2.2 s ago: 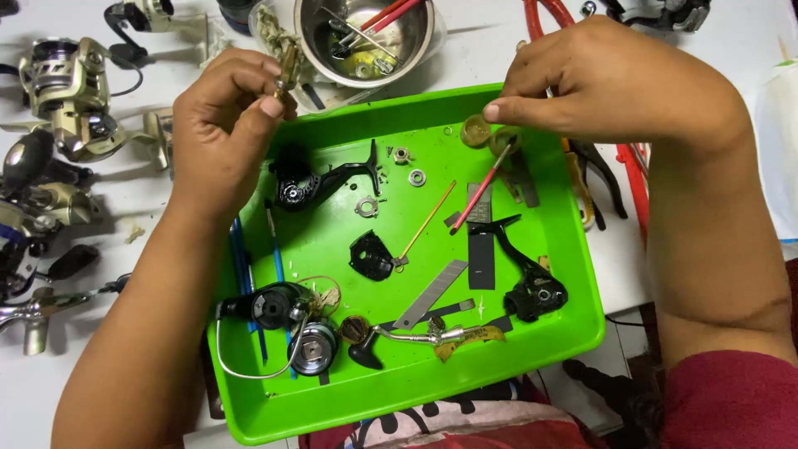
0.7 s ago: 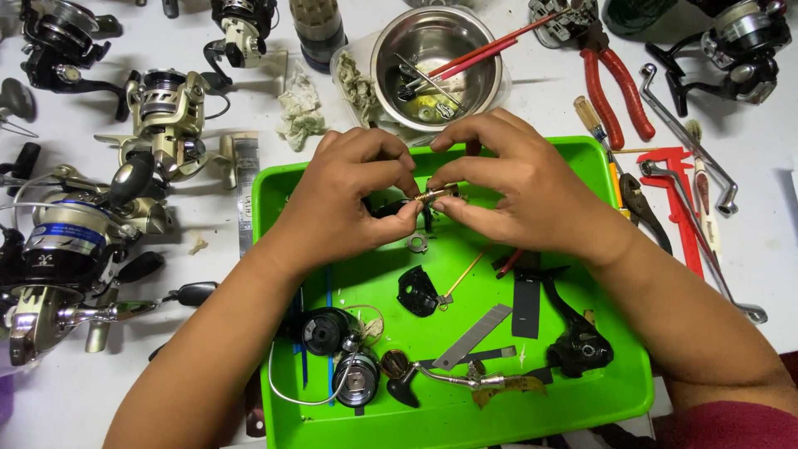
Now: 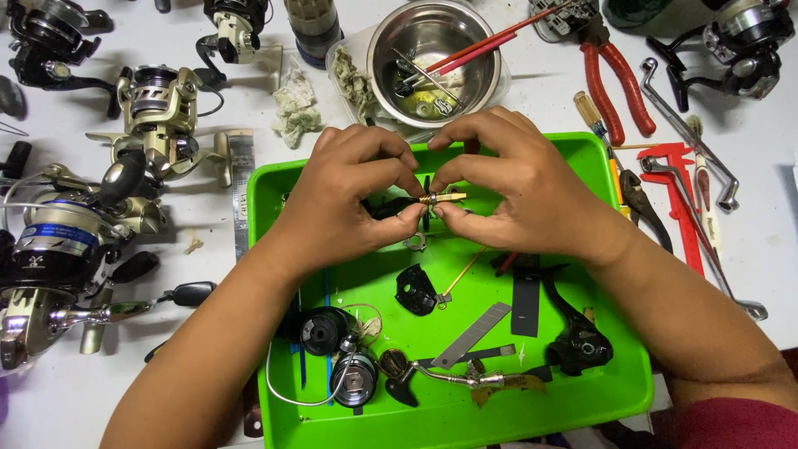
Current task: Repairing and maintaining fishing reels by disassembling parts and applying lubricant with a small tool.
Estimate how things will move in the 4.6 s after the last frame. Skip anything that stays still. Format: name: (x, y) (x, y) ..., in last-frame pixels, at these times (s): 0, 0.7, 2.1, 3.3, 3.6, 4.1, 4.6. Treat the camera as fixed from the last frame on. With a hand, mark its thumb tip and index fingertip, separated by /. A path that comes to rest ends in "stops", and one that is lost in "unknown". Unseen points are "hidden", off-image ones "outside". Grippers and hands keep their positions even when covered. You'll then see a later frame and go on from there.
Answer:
brass pinion gear shaft: (440, 197) (439, 193) (439, 194) (423, 168) (425, 173) (431, 181) (429, 184)
left hand: (419, 210)/(411, 198) (421, 207)/(410, 195) (419, 203)/(412, 193) (406, 182)/(400, 172) (412, 185)/(403, 177) (418, 190)/(412, 183) (422, 193)/(416, 186)
right hand: (436, 202)/(437, 184) (433, 199)/(437, 179) (434, 198)/(439, 183) (484, 131)/(474, 113) (441, 192)/(435, 153) (437, 197)/(433, 164) (452, 183)/(456, 172)

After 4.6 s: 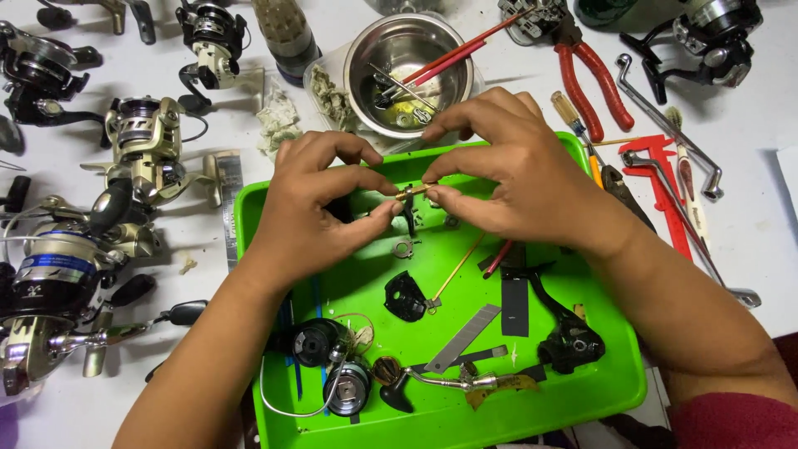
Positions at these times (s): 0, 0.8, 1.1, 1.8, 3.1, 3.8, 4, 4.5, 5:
brass pinion gear shaft: (415, 191) (427, 234) stops
black reel body housing: (361, 207) (361, 207) (361, 207) (361, 207) (361, 207) (361, 207) (361, 207) (361, 207) (339, 223)
thin steel spool shaft: (403, 87) (403, 87) (403, 87) (403, 87) (385, 74) (390, 84) (392, 87) (396, 94) (396, 94)
left hand: (398, 203)/(391, 196) (326, 111)/(337, 85) (359, 124)/(376, 98) (364, 139)/(378, 115) (360, 136)/(367, 107) (338, 117)/(335, 72) (328, 98)/(327, 52) (276, 150)/(277, 104) (208, 233)/(196, 202)
right hand: (425, 192)/(429, 180) (457, 224)/(444, 210) (448, 73)/(447, 59) (430, 61)/(442, 46) (412, 117)/(399, 73) (404, 98)/(392, 44) (406, 91)/(413, 47) (386, 209)/(409, 204) (387, 204)/(403, 195)

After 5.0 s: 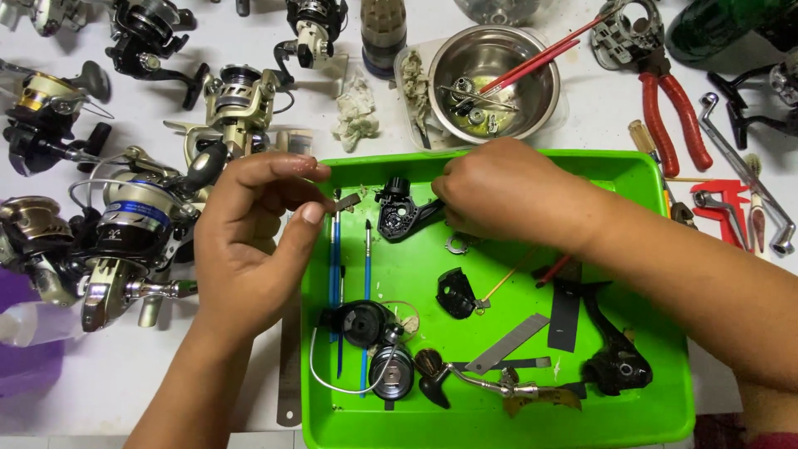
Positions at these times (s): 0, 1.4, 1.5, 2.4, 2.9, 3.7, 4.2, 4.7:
black reel body housing: (408, 216) (402, 202) (391, 206) (397, 215) stops
pink-handled brush: (554, 269) (554, 269) (554, 269) (554, 269) (554, 269) (554, 269) (563, 256) (590, 260)
black sandpaper strip: (564, 318) (564, 318) (564, 318) (564, 318) (564, 318) (564, 318) (580, 319) (594, 319)
left hand: (311, 205)/(304, 173) (334, 203)/(332, 167) (323, 201)/(321, 168) (378, 308)/(389, 273) (417, 300)/(431, 264) (388, 333)/(400, 276) stops
right hand: (452, 204)/(469, 198) (454, 185)/(471, 175) (444, 181)/(464, 182) (510, 257)/(523, 246) (562, 276)/(570, 276) (596, 244)/(592, 245) (601, 242)/(607, 247) (613, 252)/(613, 255)

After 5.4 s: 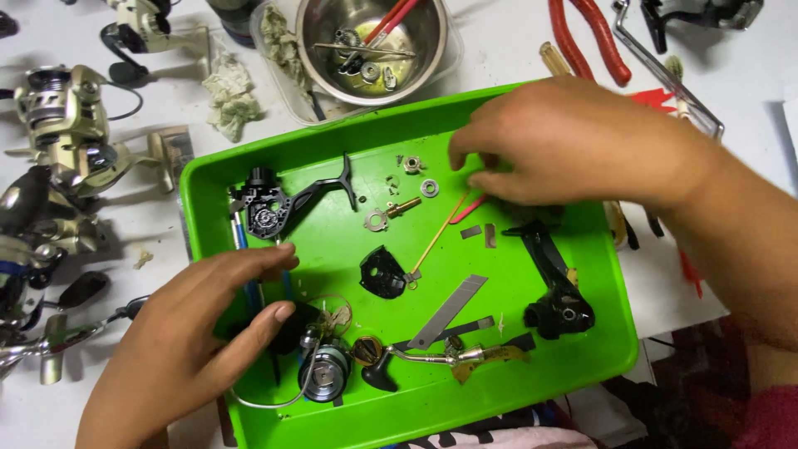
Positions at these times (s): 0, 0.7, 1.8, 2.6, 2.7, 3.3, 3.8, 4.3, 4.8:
small metal clutch ring: (411, 165) (411, 165) (407, 159) (409, 181) (410, 179) (394, 158) (393, 150) (405, 143) hidden
small dark metal bearing: hidden hidden hidden hidden hidden (385, 159) (384, 148) (357, 137) (297, 135)
left hand: (286, 316)/(288, 263) (261, 256)/(271, 219) (245, 228)/(245, 194) (245, 228)/(242, 197) (245, 227)/(243, 196) (310, 203)/(304, 179) (384, 166)/(366, 146) (357, 155)/(358, 136) (297, 153)/(308, 132)
right hand: (478, 181)/(464, 167) (446, 186)/(443, 178) (422, 167)/(409, 149) (414, 187)/(392, 179) (418, 185)/(390, 174) (404, 170)/(377, 148) (404, 163)/(378, 136) (418, 157)/(393, 127) (446, 182)/(446, 177)

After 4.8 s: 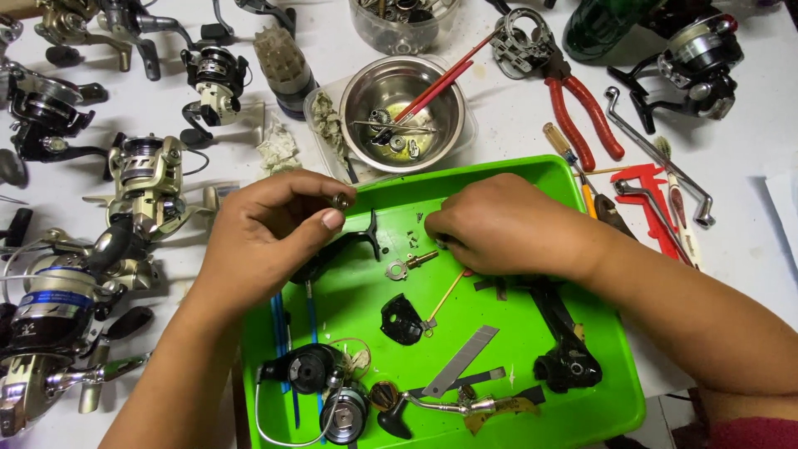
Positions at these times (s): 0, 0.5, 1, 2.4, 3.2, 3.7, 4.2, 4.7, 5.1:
brass pinion gear shaft: (421, 259) (421, 259) (421, 259) (415, 247) (413, 239) (409, 238) (401, 238) (393, 223) (393, 224)
silver ball bearing: (443, 239) (443, 239) hidden hidden hidden (402, 241) (427, 231) hidden hidden
small dark metal bearing: (339, 201) (299, 220) (284, 234) (371, 251) (377, 252) (376, 253) (370, 248) (359, 237) (359, 238)
left hand: (338, 215)/(348, 198) (299, 235)/(302, 215) (284, 245)/(291, 227) (369, 264)/(378, 247) (377, 260)/(386, 255) (375, 262)/(389, 252) (370, 257)/(382, 250) (355, 243)/(365, 237) (357, 243)/(367, 240)
right hand: (460, 240)/(460, 236) (452, 233)/(436, 214) (428, 233)/(412, 219) (430, 245)/(426, 243) (428, 242)/(418, 238) (408, 248)/(395, 236) (435, 236)/(424, 223) (464, 235)/(469, 225) (454, 241)/(460, 231)

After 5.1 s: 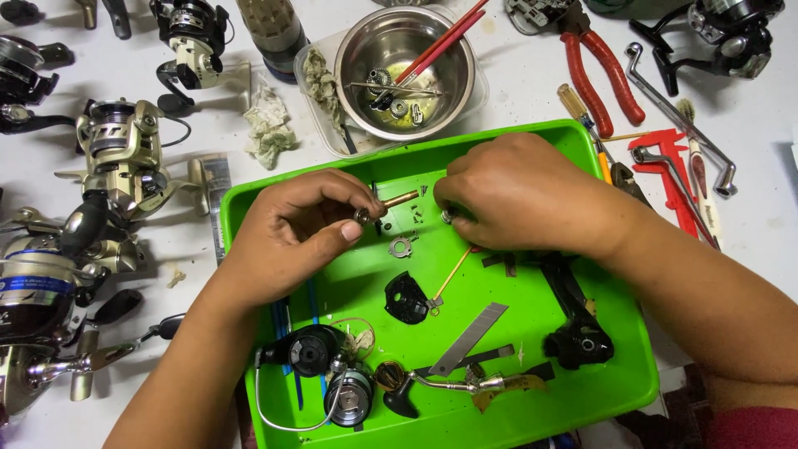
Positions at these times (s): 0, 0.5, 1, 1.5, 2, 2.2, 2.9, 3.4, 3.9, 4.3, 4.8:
brass pinion gear shaft: (399, 200) (392, 189) (375, 185) (439, 244) (428, 262) stops
small dark metal bearing: (362, 216) (345, 210) (328, 198) (336, 194) (415, 168) (413, 172) (410, 176) hidden hidden hidden hidden
left hand: (359, 222)/(371, 218) (342, 218)/(357, 207) (323, 205)/(342, 191) (334, 204)/(348, 188) (411, 178)/(424, 167) (402, 183)/(414, 175) (410, 182)/(415, 175) (391, 164)/(398, 165) (384, 168)/(393, 165) (392, 174)/(404, 168) (399, 185)/(410, 181)
right hand: (462, 217)/(469, 206) (458, 126)/(425, 130) (397, 186)/(389, 176) (455, 237)/(453, 234) (465, 220)/(446, 209) (427, 195)/(412, 162) (417, 189)/(410, 172) (420, 192)/(397, 164) (416, 195)/(387, 161) (416, 201)/(378, 159) (415, 188)/(396, 165)

